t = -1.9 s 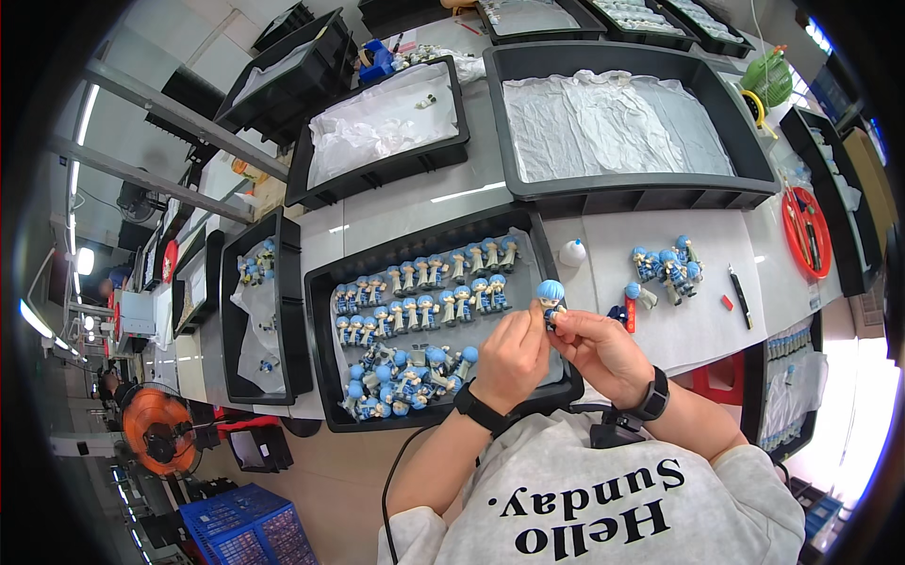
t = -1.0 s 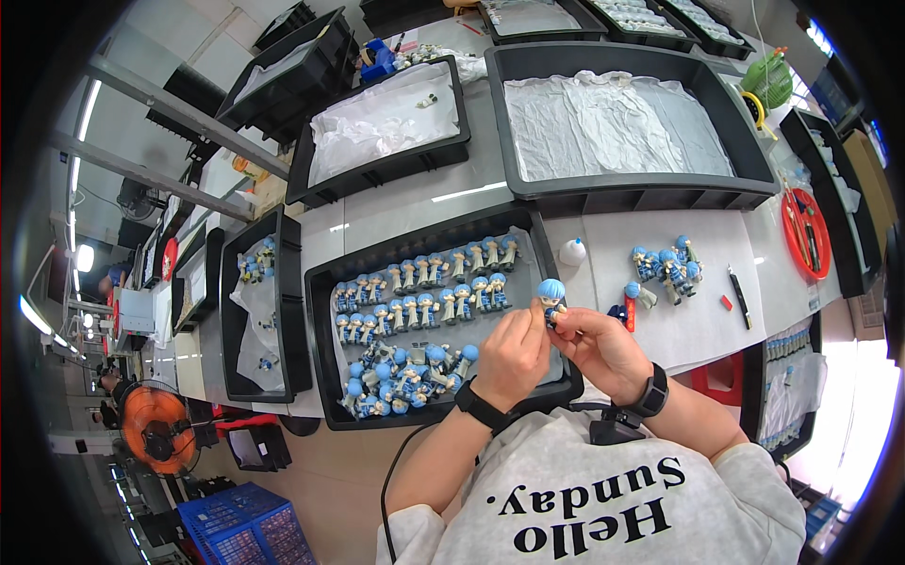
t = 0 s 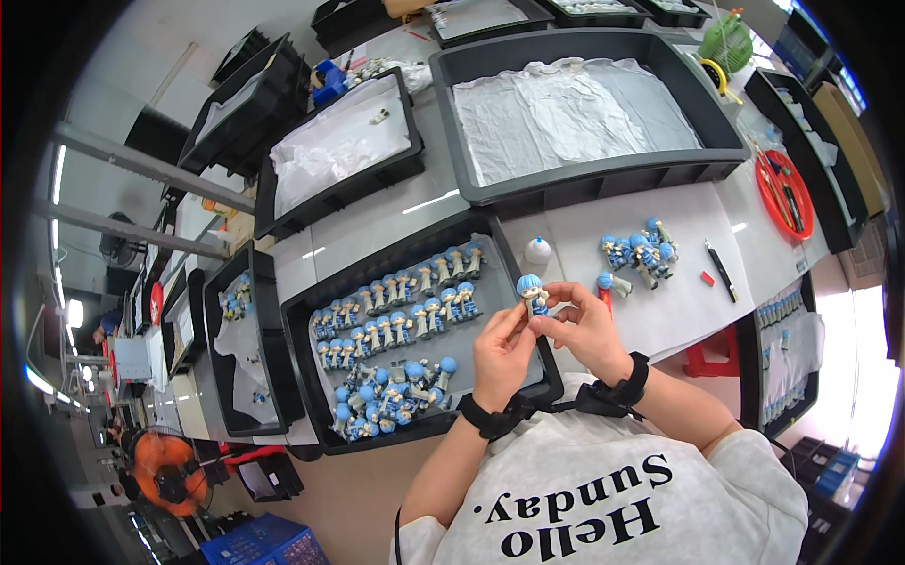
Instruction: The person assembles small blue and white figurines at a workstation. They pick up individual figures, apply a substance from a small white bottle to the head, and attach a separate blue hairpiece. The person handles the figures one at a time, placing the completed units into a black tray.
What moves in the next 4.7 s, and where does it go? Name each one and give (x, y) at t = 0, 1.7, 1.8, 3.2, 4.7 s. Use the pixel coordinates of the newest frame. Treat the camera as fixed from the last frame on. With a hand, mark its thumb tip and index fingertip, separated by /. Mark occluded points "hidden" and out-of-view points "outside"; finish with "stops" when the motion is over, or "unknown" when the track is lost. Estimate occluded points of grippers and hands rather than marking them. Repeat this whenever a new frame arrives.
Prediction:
blue-haired figurine: hidden hidden hidden (351, 367) (498, 323)
small red and dark blue tool: (604, 298) (573, 297) (567, 295) (758, 223) (730, 226)
left hand: (532, 328)/(528, 298) (487, 367)/(485, 349) (468, 372)/(465, 355) (341, 378)/(329, 356) (495, 340)/(493, 327)
right hand: (536, 321)/(542, 296) (585, 302)/(571, 282) (581, 300)/(564, 280) (758, 229)/(767, 213) (507, 342)/(499, 302)

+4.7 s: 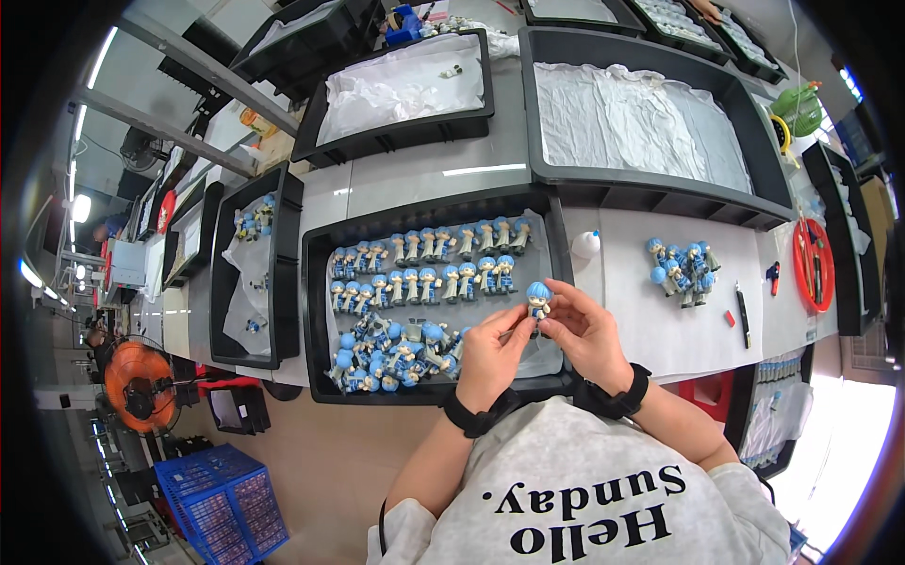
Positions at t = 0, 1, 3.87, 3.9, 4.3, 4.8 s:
small white bottle with blue tip: (587, 244) (587, 244) (583, 307) (583, 307) (613, 255) (597, 250)
left hand: (531, 321)/(531, 307) (521, 320)/(524, 313) (529, 324)/(525, 328) (529, 324)/(525, 328) (519, 318)/(521, 317) (522, 318)/(525, 313)
right hand: (543, 325)/(545, 283) (593, 270)/(627, 234) (608, 318)/(594, 301) (608, 317)/(593, 301) (604, 272)/(605, 244) (600, 261)/(614, 240)

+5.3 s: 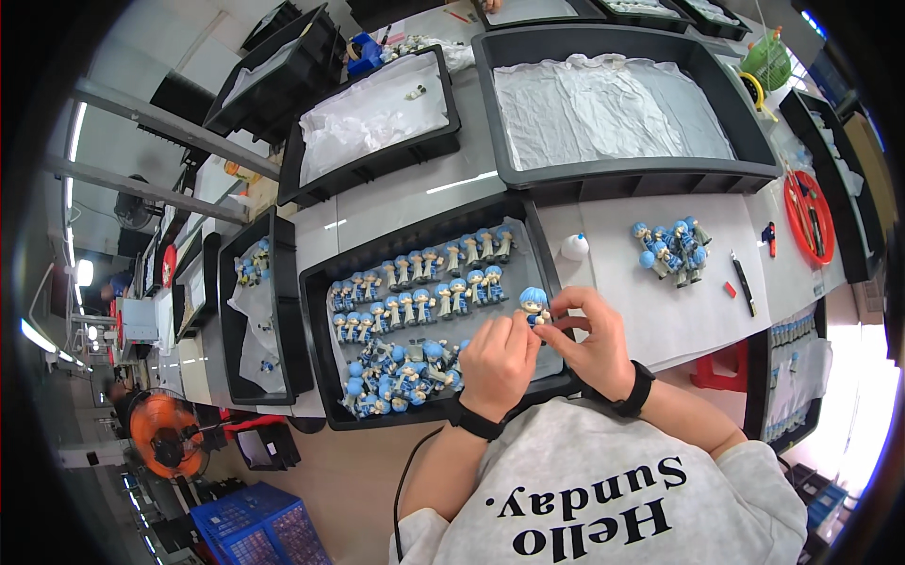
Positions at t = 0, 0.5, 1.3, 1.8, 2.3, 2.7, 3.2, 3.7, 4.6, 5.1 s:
blue-haired figurine: (534, 308) (541, 313) (548, 315) (548, 315) (549, 315) (549, 316) (552, 317) (551, 316) (550, 318) (564, 304)
left hand: (525, 329)/(526, 316) (530, 331)/(531, 315) (537, 343)/(542, 317) (540, 343)/(544, 315) (542, 343)/(544, 317) (540, 344)/(544, 317) (539, 343)/(545, 316) (539, 343)/(545, 316) (538, 343)/(544, 317) (555, 330)/(556, 307)
right hand: (544, 330)/(553, 295) (551, 321)/(550, 337) (560, 323)/(557, 335) (563, 322)/(560, 334) (563, 321)/(558, 333) (562, 323)/(560, 333) (563, 328)/(562, 338) (564, 331)/(559, 336) (564, 332)/(560, 335) (572, 331)/(570, 326)

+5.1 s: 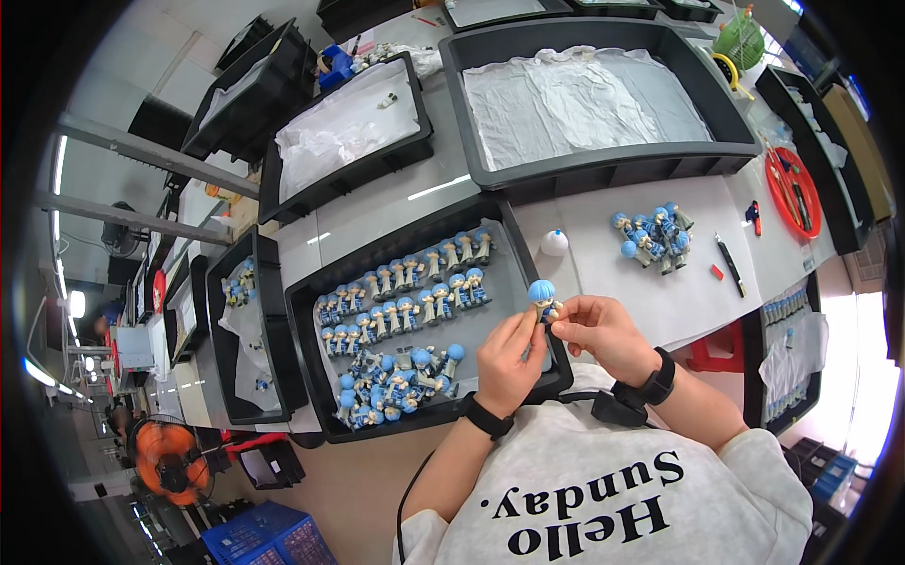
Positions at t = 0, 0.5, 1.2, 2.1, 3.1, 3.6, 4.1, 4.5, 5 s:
blue-haired figurine: (544, 301) (559, 300) (568, 300) (623, 265) stops
small white bottle with blue tip: (554, 243) (554, 243) (554, 243) (554, 243) (554, 243) (554, 243) (554, 243) (557, 243) (566, 266)
left hand: (538, 328)/(537, 305) (550, 322)/(551, 300) (564, 329)/(565, 307) (375, 362)/(368, 350) (515, 333)/(509, 315) (510, 334)/(510, 319) (504, 332)/(505, 324) (508, 330)/(509, 316) (505, 333)/(502, 331)
right hand: (555, 327)/(553, 323) (562, 325)/(571, 314) (573, 323)/(574, 300) (651, 264)/(655, 248) (528, 332)/(522, 284) (530, 339)/(518, 291) (565, 293)/(573, 257) (548, 260)/(557, 229) (563, 282)/(555, 249)

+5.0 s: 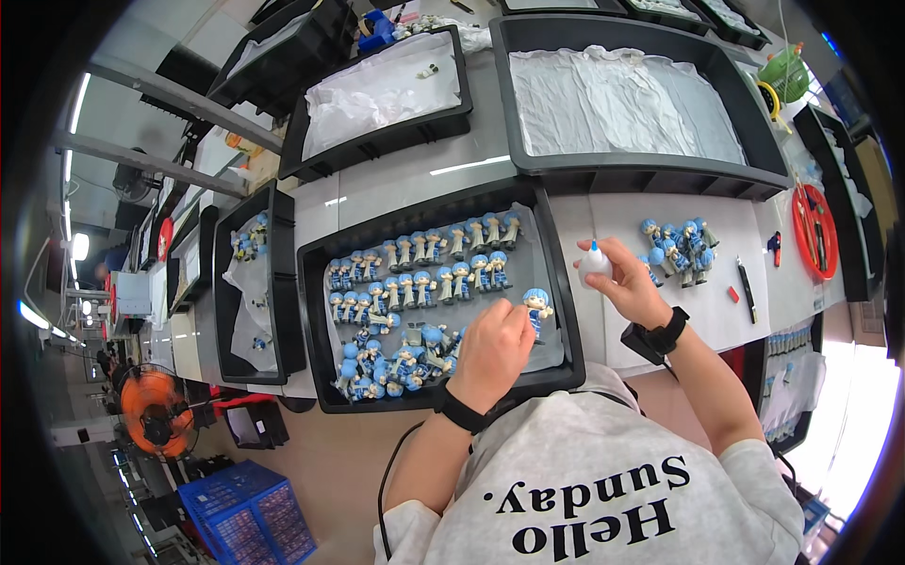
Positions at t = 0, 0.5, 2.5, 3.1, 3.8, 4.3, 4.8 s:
blue-haired figurine: (536, 311) (538, 315) (532, 307) (538, 296) (544, 291) (548, 294) (553, 291)
small white bottle with blue tip: (595, 263) (589, 304) (611, 248) (589, 242) stops
left hand: (526, 321)/(524, 318) (529, 324)/(524, 326) (519, 318)/(523, 311) (522, 313)/(527, 297) (530, 307)/(535, 290) (537, 313)/(542, 293) (542, 313)/(545, 292)
right hand: (589, 278)/(586, 244) (593, 318)/(580, 292) (604, 267)/(605, 236) (588, 253)/(595, 227) (561, 312)/(565, 299) stops

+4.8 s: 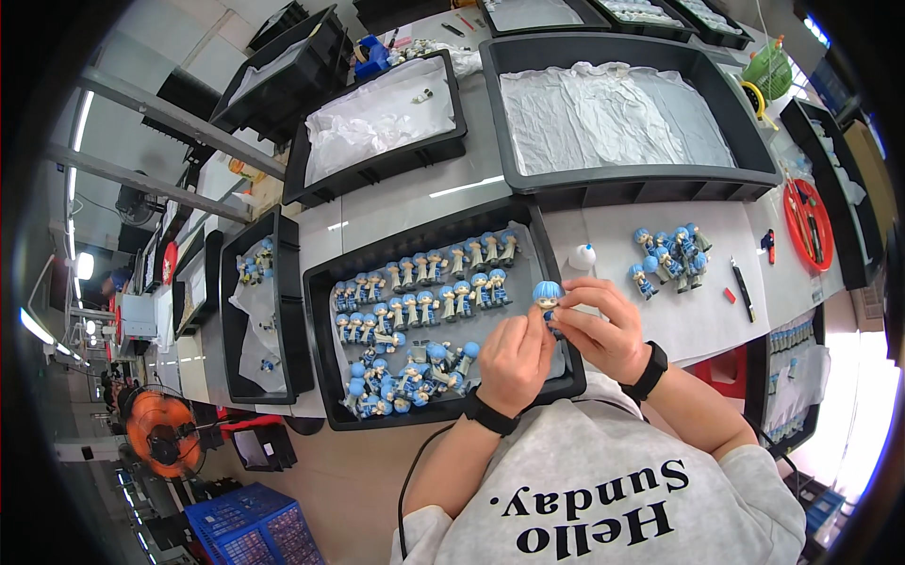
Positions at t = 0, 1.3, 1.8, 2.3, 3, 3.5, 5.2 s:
blue-haired figurine: (549, 304) (553, 313) (555, 312) (556, 310) (556, 311) (557, 309) (584, 295)
left hand: (539, 326)/(541, 305) (543, 341)/(548, 313) (544, 340)/(549, 311) (545, 339)/(550, 310) (546, 340)/(551, 308) (547, 340)/(551, 311) (556, 328)/(564, 307)

